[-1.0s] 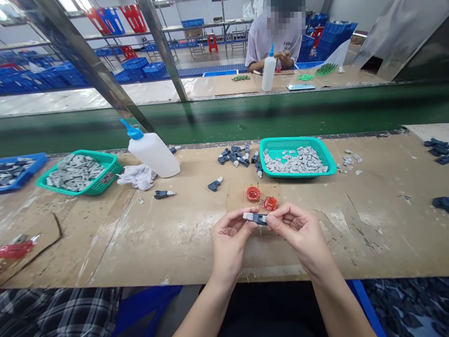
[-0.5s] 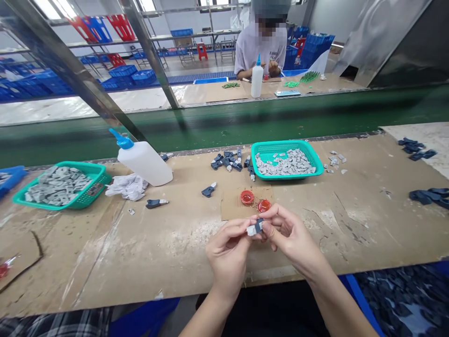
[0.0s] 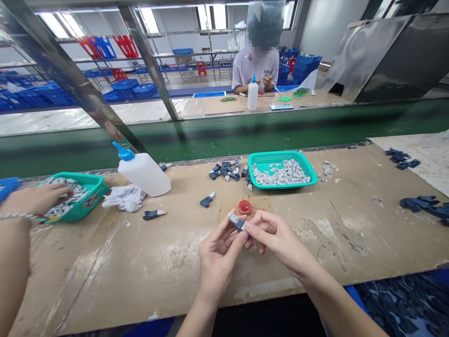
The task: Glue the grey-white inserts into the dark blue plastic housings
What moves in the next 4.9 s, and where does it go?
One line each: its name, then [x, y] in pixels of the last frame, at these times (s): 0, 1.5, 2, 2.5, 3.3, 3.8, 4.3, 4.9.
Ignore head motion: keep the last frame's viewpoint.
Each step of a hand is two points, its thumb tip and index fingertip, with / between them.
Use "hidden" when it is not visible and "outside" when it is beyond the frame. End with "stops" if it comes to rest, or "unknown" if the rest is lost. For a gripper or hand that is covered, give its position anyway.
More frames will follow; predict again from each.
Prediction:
dark blue plastic housing: [237, 222] [146, 228] stops
dark blue plastic housing: [207, 200] [206, 202] [212, 216] [242, 226] [249, 233] [235, 221] [194, 232] [161, 225]
left hand: [245, 234]/[234, 208] [212, 203]/[211, 190] [210, 215]/[207, 205] [243, 229]/[239, 220] [249, 237]/[249, 218] [234, 219]/[246, 212] [199, 231]/[200, 223] [168, 228]/[168, 217]
right hand: [245, 226]/[249, 238] [277, 214]/[278, 216] [266, 215]/[269, 216] [272, 220]/[275, 223] [255, 232]/[259, 238] [263, 215]/[251, 219] [273, 172]/[267, 171] [272, 170]/[269, 172]

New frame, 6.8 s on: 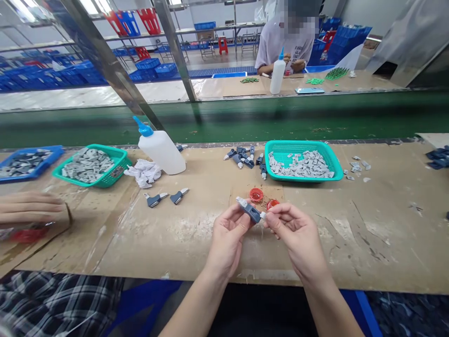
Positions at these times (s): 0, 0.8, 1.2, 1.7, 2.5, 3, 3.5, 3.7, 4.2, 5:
dark blue plastic housing: [251, 212] [253, 219] [255, 222] [251, 224] [252, 232] [252, 218] [255, 217] [254, 215] [258, 222] [189, 198]
left hand: [252, 213]/[249, 200] [256, 222]/[254, 210] [256, 228]/[257, 212] [254, 229]/[257, 211] [253, 232]/[261, 215] [256, 223]/[256, 202] [259, 222]/[258, 202] [258, 222]/[257, 202] [265, 229]/[269, 209] [190, 203]/[194, 195]
right hand: [264, 215]/[267, 214] [259, 221]/[257, 221] [261, 223]/[262, 224] [263, 227]/[266, 228] [262, 234]/[269, 237] [267, 229]/[263, 224] [271, 233]/[263, 213] [272, 231]/[262, 214] [265, 230]/[268, 228] [292, 164]/[290, 162]

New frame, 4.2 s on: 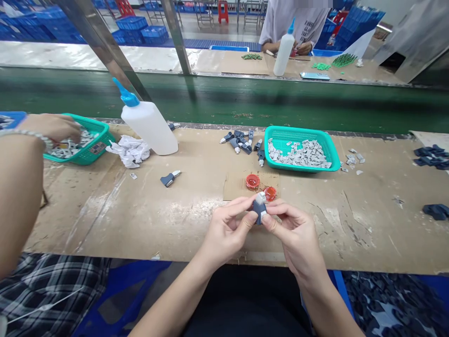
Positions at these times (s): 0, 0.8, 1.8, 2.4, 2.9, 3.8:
dark blue plastic housing: [259, 208] [179, 181] [174, 164] stops
dark blue plastic housing: hidden hidden [218, 128] [212, 175] [236, 189] [252, 205]
small grey-white insert: hidden hidden [296, 179] [273, 190] [274, 190] [264, 206]
left hand: [261, 215]/[267, 196] [180, 187]/[185, 179] [216, 128]/[219, 127] [201, 168]/[211, 168] [234, 191]/[233, 176] [257, 215]/[243, 206]
right hand: [260, 216]/[264, 214] [288, 153]/[287, 151] [298, 179]/[297, 182] [275, 191]/[275, 192] [276, 191]/[275, 192] [266, 207]/[268, 210]

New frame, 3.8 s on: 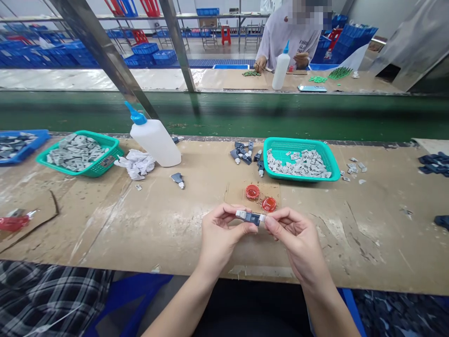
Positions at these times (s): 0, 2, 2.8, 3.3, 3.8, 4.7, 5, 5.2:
dark blue plastic housing: [250, 217] hidden [175, 171] stops
dark blue plastic housing: hidden hidden [227, 193] [259, 212] [262, 221] [165, 189] [165, 184] [164, 181]
small grey-white insert: hidden [296, 187] [273, 202] [270, 213] hidden hidden hidden hidden
right hand: [265, 220]/[267, 222] [297, 185]/[295, 186] [275, 201]/[277, 205] [273, 211]/[276, 216] [265, 220]/[272, 219] [300, 157]/[295, 153] [284, 157]/[284, 154] [287, 159]/[289, 157]

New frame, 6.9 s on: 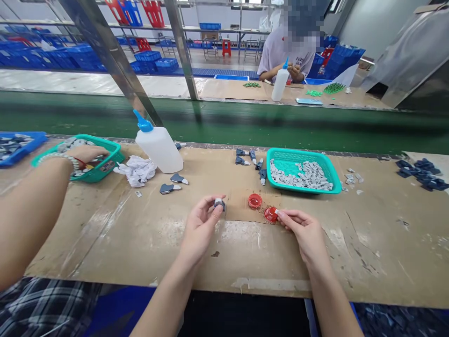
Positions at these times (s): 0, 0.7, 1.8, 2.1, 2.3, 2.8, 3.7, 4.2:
dark blue plastic housing: [220, 204] [259, 222] [187, 192] [185, 173] [174, 188] stops
dark blue plastic housing: [241, 161] [241, 161] [241, 161] [241, 161] [241, 161] [236, 160] [240, 221] [249, 223]
small grey-white insert: [277, 213] [274, 225] hidden hidden hidden hidden hidden hidden
small grey-white insert: hidden hidden hidden hidden [297, 166] [318, 195] [276, 209] [276, 210]
left hand: [223, 205]/[223, 198] [258, 223]/[254, 212] [187, 201]/[192, 183] [184, 187]/[193, 172] [220, 167]/[228, 159] [236, 159]/[240, 156] [240, 223]/[237, 211] [253, 227]/[248, 215]
right hand: [279, 214]/[278, 213] [278, 227]/[278, 226] [301, 167]/[302, 167] unknown

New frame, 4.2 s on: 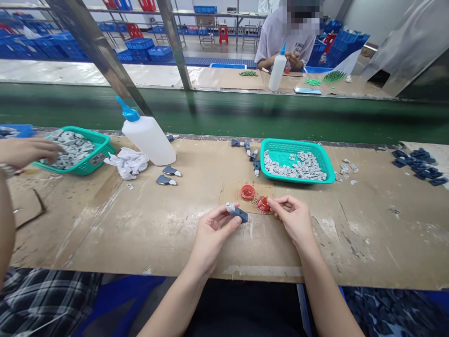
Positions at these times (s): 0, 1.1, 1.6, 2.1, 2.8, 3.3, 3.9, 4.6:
dark blue plastic housing: [238, 213] [254, 223] [187, 191] [173, 179] stops
dark blue plastic housing: [236, 143] [236, 143] [236, 143] [236, 143] [224, 149] [228, 192] [253, 209] [234, 192]
small grey-white insert: hidden hidden hidden [292, 154] [266, 202] [275, 202] hidden hidden
left hand: [242, 218]/[238, 207] [259, 232]/[257, 209] [193, 197]/[194, 182] [209, 161]/[215, 149] [223, 146]/[229, 148] [227, 193]/[227, 183] [254, 212]/[254, 197] [235, 205]/[229, 177]
right hand: [268, 200]/[272, 205] [257, 222]/[262, 229] [291, 159]/[290, 156] [294, 157]/[291, 158] [267, 201]/[268, 204] [276, 201]/[277, 202] [261, 210]/[268, 206] [273, 184]/[268, 183]

